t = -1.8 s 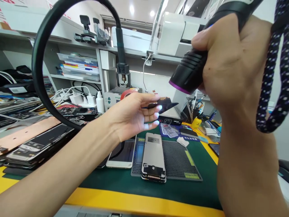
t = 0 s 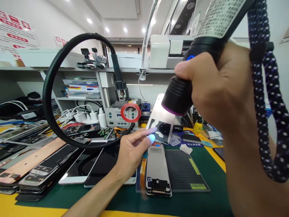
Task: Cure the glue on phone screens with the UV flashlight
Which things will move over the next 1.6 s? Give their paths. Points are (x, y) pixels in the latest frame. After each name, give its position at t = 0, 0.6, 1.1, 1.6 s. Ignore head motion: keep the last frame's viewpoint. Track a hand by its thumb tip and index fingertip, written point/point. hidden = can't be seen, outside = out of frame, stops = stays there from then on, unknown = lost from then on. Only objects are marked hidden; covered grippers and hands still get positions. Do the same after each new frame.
black UV flashlight with lanyard: (208, 45) (184, 70) (171, 73) (164, 77)
phone screen with orange flex cable: (162, 119) (162, 122) (160, 127) (157, 129)
left hand: (155, 137)/(157, 129) (154, 139)/(156, 126) (153, 137)/(155, 124) (152, 136)/(154, 123)

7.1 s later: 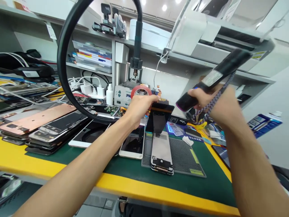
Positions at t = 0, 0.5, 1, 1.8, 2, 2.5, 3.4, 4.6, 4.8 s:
phone screen with orange flex cable: (160, 118) (160, 114) (158, 112) (149, 105) (148, 101) (151, 103) (160, 147) stops
left hand: (161, 97)/(159, 101) (161, 96)/(156, 103) (159, 93)/(154, 102) (148, 86)/(147, 91) (147, 86)/(146, 91) (145, 84)/(146, 88) (162, 158)/(159, 147) (174, 179)/(164, 154) (172, 174)/(162, 155)

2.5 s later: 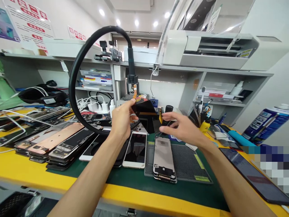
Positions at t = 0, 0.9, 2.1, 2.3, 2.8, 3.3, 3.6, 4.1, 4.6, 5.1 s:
phone screen with orange flex cable: (146, 113) (165, 157) (167, 158) (168, 159) (165, 155) (164, 156) (167, 157) stops
left hand: (137, 100)/(139, 102) (160, 166)/(158, 155) (175, 186)/(164, 162) (173, 181)/(163, 163) (165, 180)/(160, 158) (164, 179)/(161, 155) (169, 189)/(161, 165) (64, 139)/(67, 136) (39, 143)/(40, 138) (33, 147)/(32, 143)
right hand: (163, 124)/(163, 116) (171, 149)/(170, 145) (170, 149)/(170, 143) (170, 149)/(170, 144) (169, 138)/(170, 134) (164, 140)/(166, 137) (163, 141)/(166, 139) (169, 139)/(166, 135) (169, 139)/(166, 138) (169, 139)/(166, 138)

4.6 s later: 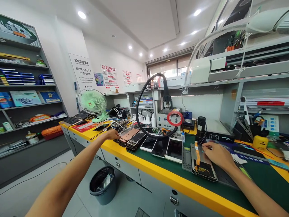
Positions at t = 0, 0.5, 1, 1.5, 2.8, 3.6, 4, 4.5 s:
black UV flashlight with lanyard: (200, 129) (200, 129) (200, 129) (200, 129) (200, 129) (200, 129) (201, 128) (208, 124)
black glossy phone screen: hidden hidden hidden (96, 140) (187, 137) (178, 123) (177, 125) (178, 126)
left hand: (121, 137)/(121, 134) (119, 139)/(117, 137) (117, 139)/(115, 139) (107, 141)/(104, 144) (171, 125)/(199, 138) (172, 114)/(189, 119) (170, 116)/(186, 121) (170, 116)/(186, 122)
right hand: (206, 148)/(203, 147) (205, 147)/(203, 147) (206, 148)/(203, 147) (205, 148)/(202, 147) (189, 135)/(189, 137) (202, 121)/(202, 124) (196, 130)/(200, 131) (201, 126)/(207, 126)

